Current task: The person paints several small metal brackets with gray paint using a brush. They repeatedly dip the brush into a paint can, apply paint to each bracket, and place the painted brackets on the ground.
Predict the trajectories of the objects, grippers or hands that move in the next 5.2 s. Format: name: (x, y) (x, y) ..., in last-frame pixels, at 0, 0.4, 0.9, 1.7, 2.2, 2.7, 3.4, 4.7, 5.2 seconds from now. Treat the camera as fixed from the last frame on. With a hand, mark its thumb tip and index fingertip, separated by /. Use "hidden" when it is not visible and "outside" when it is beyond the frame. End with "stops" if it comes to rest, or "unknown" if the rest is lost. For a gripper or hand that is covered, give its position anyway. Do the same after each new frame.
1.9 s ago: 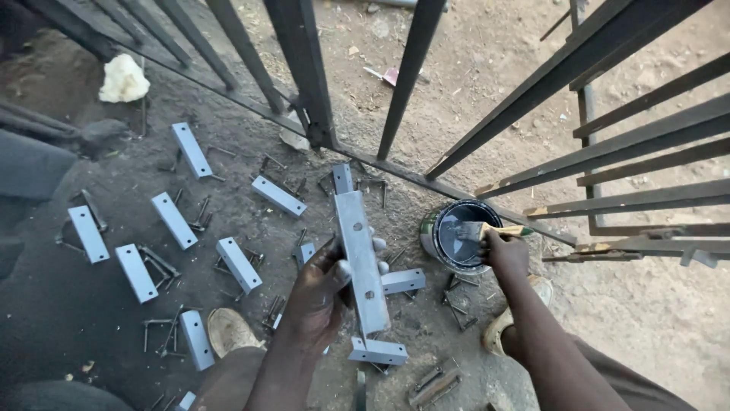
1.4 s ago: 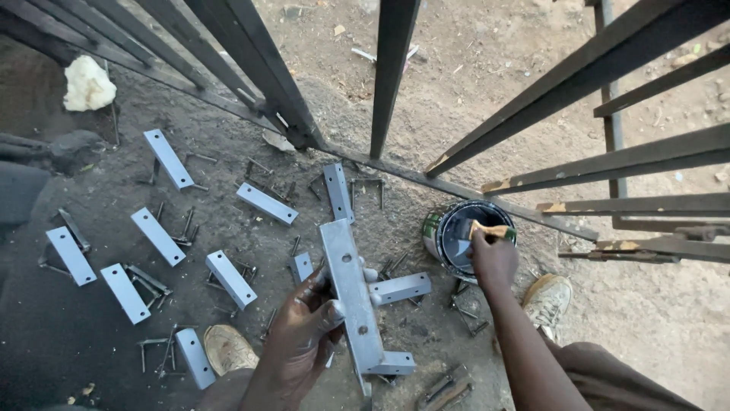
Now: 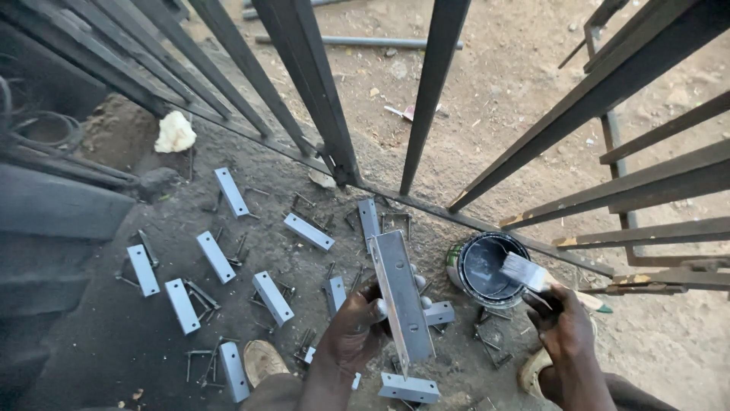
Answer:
wooden-handled paintbrush: (547, 283) (577, 328) outside hidden hidden hidden hidden hidden hidden
gray angle bracket with holes: (401, 299) (394, 339) outside outside outside outside outside outside outside
left hand: (382, 306)/(405, 273) (362, 367)/(398, 294) outside outside outside outside outside outside outside
right hand: (555, 285)/(550, 288) (558, 364)/(569, 328) unknown

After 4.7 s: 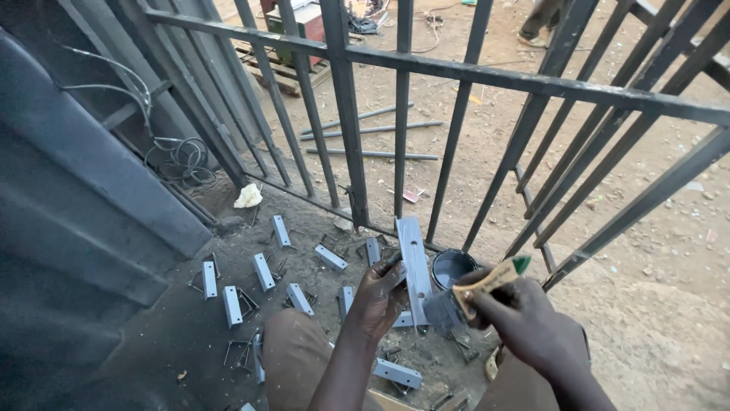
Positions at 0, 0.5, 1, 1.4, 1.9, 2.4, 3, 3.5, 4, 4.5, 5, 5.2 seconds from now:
wooden-handled paintbrush: (473, 292) (476, 310) (480, 323) (497, 273) (478, 284) (472, 287) (470, 305) (468, 315) (478, 296) (462, 343) (478, 321) (460, 350)
gray angle bracket with holes: (415, 272) (402, 259) (403, 261) (423, 276) (431, 287) (428, 292) (414, 290) (406, 293) (422, 294) (396, 287) (393, 286) (395, 282)
left hand: (405, 268)/(413, 254) (388, 257)/(390, 246) (387, 258)/(390, 245) (407, 270)/(414, 257) (411, 286)/(426, 268) (409, 290)/(420, 276) (395, 297)/(413, 277) (390, 299)/(403, 279) (404, 302)/(417, 280) (379, 291)/(385, 272) stops
right hand: (466, 290)/(450, 286) (465, 309)/(454, 300) (470, 322)/(457, 310) (479, 278)/(469, 263) (466, 289)/(456, 275) (455, 287)/(446, 291) (460, 306)/(444, 299) (463, 318)/(452, 302) (466, 300)/(455, 280) (458, 339)/(444, 334) (459, 328)/(445, 310) (445, 355)/(433, 339)

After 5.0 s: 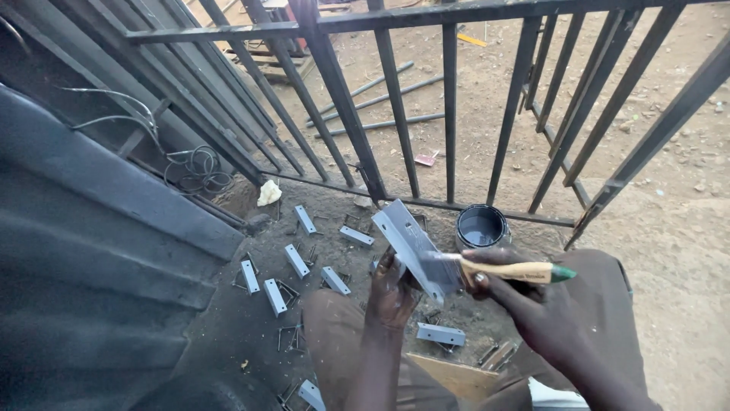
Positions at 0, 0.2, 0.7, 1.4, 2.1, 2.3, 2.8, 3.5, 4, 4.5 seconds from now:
wooden-handled paintbrush: (497, 272) (483, 303) (503, 287) (477, 329) (503, 288) (484, 307) (496, 297) (506, 216) (523, 251) (530, 213)
gray angle bracket with holes: (413, 251) (414, 247) (405, 251) (404, 249) (418, 249) (418, 250) (414, 253) (471, 291) (462, 294) (455, 281)
left hand: (400, 257)/(406, 239) (399, 254)/(403, 238) (390, 254)/(394, 232) (391, 258)/(391, 234) (404, 252)/(405, 237) (404, 254)/(405, 240) (400, 260)/(401, 244) (453, 290)/(462, 266) (447, 302)/(455, 274) (441, 308)/(428, 270)
right hand: (478, 282)/(463, 266) (469, 310)/(454, 296) (488, 294)/(473, 278) (470, 332)/(449, 310) (487, 290)/(475, 269) (477, 309)/(464, 294) (482, 304)/(466, 275) (486, 225)/(477, 200) (511, 255)/(499, 237) (526, 209)/(512, 204)

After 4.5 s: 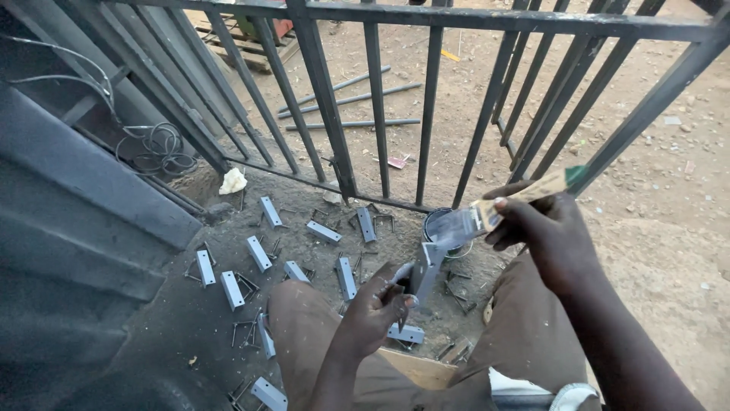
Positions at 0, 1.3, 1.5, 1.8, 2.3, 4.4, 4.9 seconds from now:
wooden-handled paintbrush: (504, 208) (473, 231) (460, 298) (469, 300) (464, 291) (516, 257) (498, 231)
gray angle bracket with holes: (425, 274) (424, 270) (382, 240) (357, 251) (371, 261) (464, 281) (461, 288)
left hand: (410, 299)/(399, 263) (406, 269)/(407, 247) (367, 248)/(366, 231) (338, 250)/(348, 249) (343, 252)/(356, 254) (457, 280)/(457, 283) (454, 310)/(449, 310)
right hand: (501, 204)/(487, 199) (460, 238)/(447, 218) (448, 305)/(439, 285) (454, 308)/(443, 286) (457, 303)/(448, 281) (514, 212)/(512, 211) unknown

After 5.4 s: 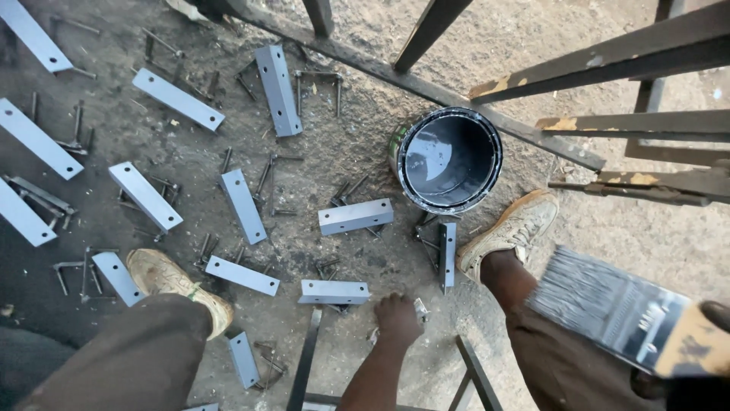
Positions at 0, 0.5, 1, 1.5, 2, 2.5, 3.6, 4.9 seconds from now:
wooden-handled paintbrush: (650, 328) (710, 366) (327, 315) (346, 309) (329, 350) (384, 322) (393, 306) (435, 318)
rusty angle bracket: (401, 320) (362, 315) (219, 392) (170, 332) (128, 308) (147, 261) (306, 291) (355, 277)
narrow metal strip with bolts: hidden hidden hidden (288, 265) (307, 248) (359, 245) (356, 212) (434, 222)
left hand: (419, 324)/(405, 301) (354, 270)/(354, 279) (218, 291)/(269, 289) (222, 263)/(233, 230) (82, 218)/(135, 168) (93, 220)/(148, 188) (310, 287)/(296, 222) (340, 319)/(345, 294)
right hand: (713, 346)/(680, 304) (686, 366)/(650, 324) (262, 309)/(283, 286) (291, 288)/(303, 289) (292, 315)/(282, 332) (343, 292)/(329, 283) (352, 267)/(349, 298) (414, 250)/(397, 265)

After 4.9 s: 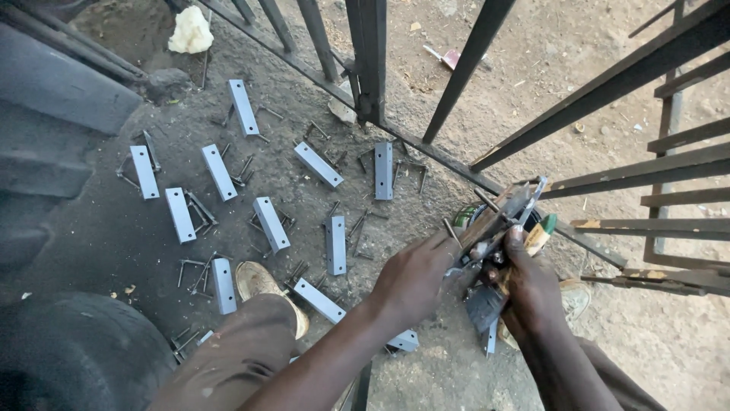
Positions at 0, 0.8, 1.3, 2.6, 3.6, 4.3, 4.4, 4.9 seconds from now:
wooden-handled paintbrush: (516, 268) (482, 278) (469, 293) (506, 224) (502, 232) (546, 257) (553, 251) (523, 226)
rusty angle bracket: (488, 226) (460, 230) (352, 196) (362, 187) (374, 187) (405, 203) (411, 201) (441, 213)
narrow metal strip with bolts: (520, 217) (484, 219) (454, 237) hidden hidden hidden hidden hidden
left hand: (451, 277)/(454, 265) (452, 239)/(430, 223) (319, 171)/(325, 180) (351, 169)/(354, 171) (367, 174)/(366, 178) (383, 183)/(400, 194) (390, 182)/(409, 196) (429, 185)/(441, 206)
right hand: (509, 230)/(496, 240) (458, 248)/(456, 267) (442, 273)/(440, 289) (495, 216)/(498, 228) (486, 231)/(494, 231) (545, 254)/(543, 256) (557, 252)/(558, 253) (535, 229)/(526, 214)

